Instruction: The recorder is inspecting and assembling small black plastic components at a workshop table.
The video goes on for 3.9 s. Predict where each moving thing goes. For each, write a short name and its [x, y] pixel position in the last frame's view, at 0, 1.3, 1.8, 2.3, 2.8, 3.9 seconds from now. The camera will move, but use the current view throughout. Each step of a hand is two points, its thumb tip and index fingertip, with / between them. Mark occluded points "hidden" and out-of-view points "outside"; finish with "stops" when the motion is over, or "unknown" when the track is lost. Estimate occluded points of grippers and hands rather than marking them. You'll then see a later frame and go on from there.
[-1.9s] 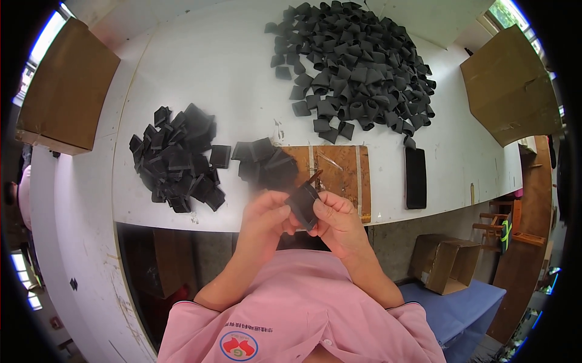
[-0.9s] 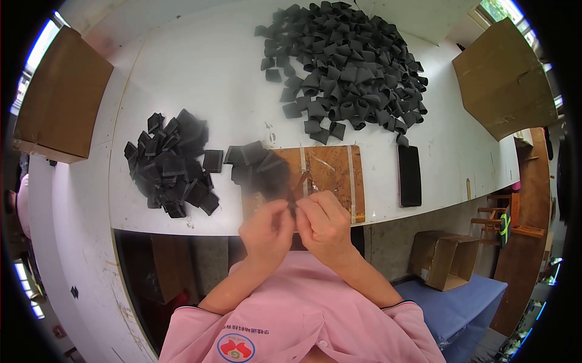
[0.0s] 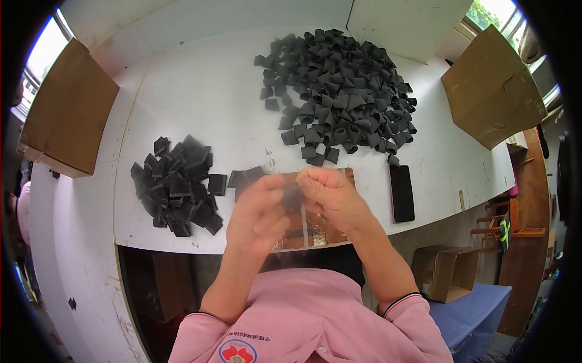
black flat sleeve piece: [292, 195] [281, 199] [285, 201] [306, 193] [304, 196] hidden
black flat sleeve piece: [216, 184] [216, 184] [216, 184] [216, 184] [216, 184] [255, 205]
left hand: [273, 194]/[279, 181] [266, 196]/[266, 189] [273, 201]/[268, 199] [300, 195]/[298, 188] [299, 198]/[296, 194] [252, 201]/[252, 202]
right hand: [303, 180]/[308, 199] [298, 201]/[302, 192] [298, 201]/[301, 194] [303, 201]/[305, 193] [306, 203]/[306, 197] [261, 220]/[272, 219]

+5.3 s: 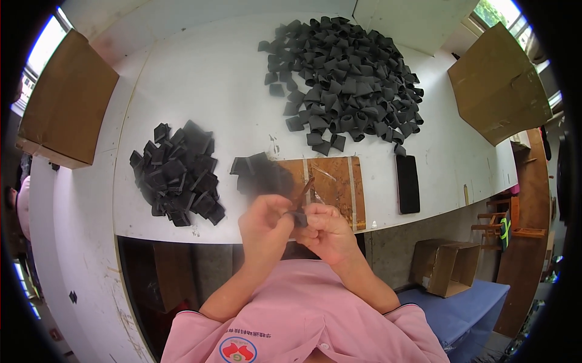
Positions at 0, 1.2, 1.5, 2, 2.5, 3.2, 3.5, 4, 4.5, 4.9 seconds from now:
black flat sleeve piece: [299, 219] [309, 190] [292, 184] [305, 185] [325, 167] hidden hidden hidden hidden hidden
black flat sleeve piece: [240, 166] [240, 166] [240, 166] [240, 166] [240, 166] [274, 200] [317, 222] [325, 225] [318, 217] [308, 202]
left hand: [295, 216]/[294, 204] [298, 182]/[295, 175] [266, 179]/[273, 178] [308, 188]/[305, 177] [260, 173]/[258, 172] [260, 197]/[257, 199] [293, 218]/[303, 212] [307, 219]/[311, 215] [311, 220]/[307, 221] [298, 210]/[296, 204]
right hand: [309, 216]/[311, 220] [299, 203]/[317, 176] [310, 191]/[316, 181] [314, 192]/[318, 179] [328, 174]/[336, 173] [298, 220]/[299, 210] [327, 205]/[319, 208] [334, 206]/[326, 211] [330, 206]/[342, 197] [313, 210]/[316, 206]

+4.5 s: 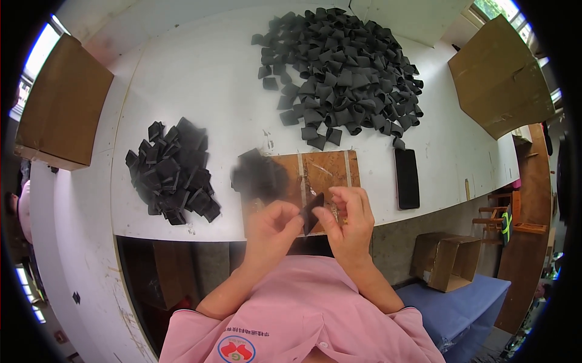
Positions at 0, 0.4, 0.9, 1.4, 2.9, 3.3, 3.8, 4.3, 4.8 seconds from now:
black flat sleeve piece: [312, 214] [302, 198] [298, 209] [287, 187] [288, 183] [288, 183] [299, 191] hidden hidden
black flat sleeve piece: hidden hidden hidden hidden hidden hidden hidden [258, 168] [288, 204]
left hand: [304, 217]/[300, 219] [291, 206]/[289, 201] [279, 204]/[277, 193] [263, 180]/[277, 164] [279, 180]/[275, 162] [281, 188]/[276, 182] [297, 191]/[293, 183] [259, 170]/[249, 165] [272, 198]/[272, 192]
right hand: [323, 203]/[336, 194] [307, 207]/[309, 203] [306, 211]/[309, 219] [301, 166]/[304, 184] [300, 189]/[308, 176] [298, 188]/[304, 179] [294, 198]/[303, 185] [358, 159]/[346, 159] [279, 218]/[294, 210]

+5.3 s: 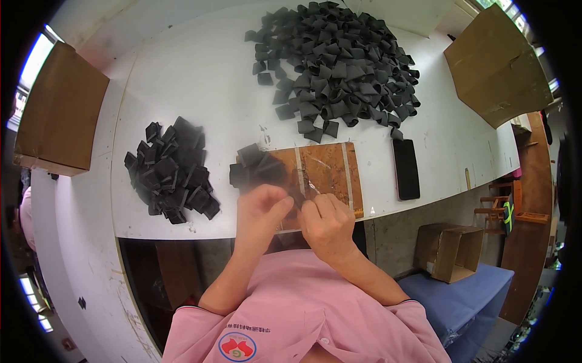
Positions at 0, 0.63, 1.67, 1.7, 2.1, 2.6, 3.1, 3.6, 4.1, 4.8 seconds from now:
black flat sleeve piece: [296, 205] [302, 199] [265, 211] [235, 210] [296, 186] [289, 183] [286, 184] [284, 184] [275, 178] [295, 171]
left hand: [289, 198]/[287, 201] [293, 197]/[289, 189] [249, 185]/[255, 170] [228, 178]/[238, 159] [271, 171]/[276, 154] [270, 164]/[279, 149] [268, 176]/[279, 162] [291, 179]/[287, 154] [239, 164]/[249, 171] [289, 173]/[286, 167]
right hand: [303, 211]/[313, 216] [310, 197]/[311, 191] [322, 168]/[320, 191] [326, 158]/[323, 182] [319, 166]/[308, 165] [302, 158]/[300, 179] [299, 162]/[302, 181] [319, 173]/[322, 163] [292, 183]/[303, 172] [295, 180]/[299, 170]

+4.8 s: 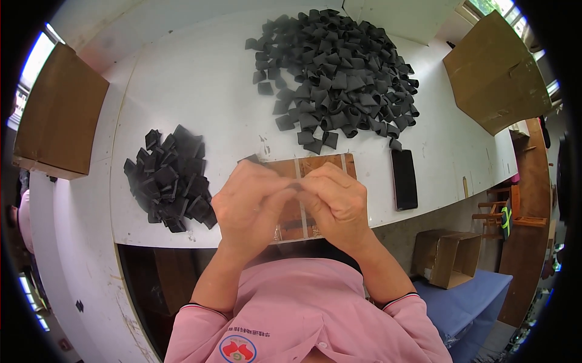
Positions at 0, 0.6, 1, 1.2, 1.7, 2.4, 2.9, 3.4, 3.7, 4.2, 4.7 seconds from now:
black flat sleeve piece: hidden hidden hidden [269, 181] [295, 218] [306, 225] [299, 213] [293, 207] [294, 198] [290, 186] [292, 194]
left hand: [289, 189]/[287, 184] [285, 193]/[281, 183] [271, 187]/[269, 179] [269, 185]/[268, 182] [280, 224]/[285, 222] [295, 222]/[294, 220] [291, 208]/[287, 201] [272, 197]/[277, 181] [274, 197]/[282, 182] [280, 190]/[263, 159] [286, 189]/[284, 178]
right hand: [295, 196]/[299, 186] [298, 194]/[299, 187] [321, 189]/[316, 187] [302, 219]/[298, 223] [302, 204]/[290, 212] [302, 216]/[303, 216] [308, 209]/[308, 205] [303, 189]/[310, 207] [298, 180]/[303, 199] [295, 178]/[303, 177] [293, 196]/[305, 187]

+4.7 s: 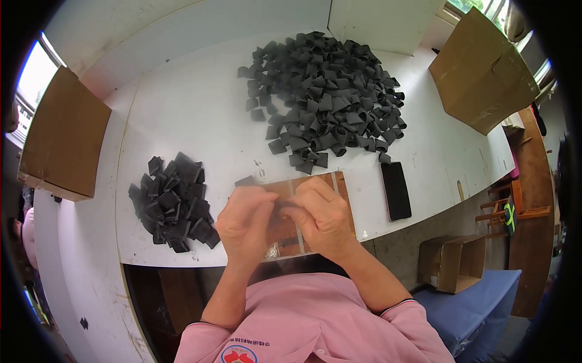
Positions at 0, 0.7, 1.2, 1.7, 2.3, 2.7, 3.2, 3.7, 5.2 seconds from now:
black flat sleeve piece: [281, 209] [282, 210] [272, 208] [303, 148] hidden hidden hidden hidden hidden
black flat sleeve piece: hidden hidden hidden hidden [275, 217] [301, 233] [293, 232] [289, 231] [270, 214]
left hand: [275, 205]/[273, 195] [268, 203]/[269, 199] [249, 209]/[255, 205] [255, 193]/[252, 182] [271, 220]/[259, 212] [283, 239]/[285, 229] [291, 237]/[289, 236] [285, 233]/[282, 223] [246, 205]/[251, 206]
right hand: [283, 211]/[292, 202] [279, 217]/[288, 201] [288, 210]/[290, 204] [311, 159]/[308, 167] [282, 236]/[286, 225] [309, 220]/[303, 225] [295, 237]/[301, 226] [299, 228]/[295, 228] [285, 212]/[289, 203]

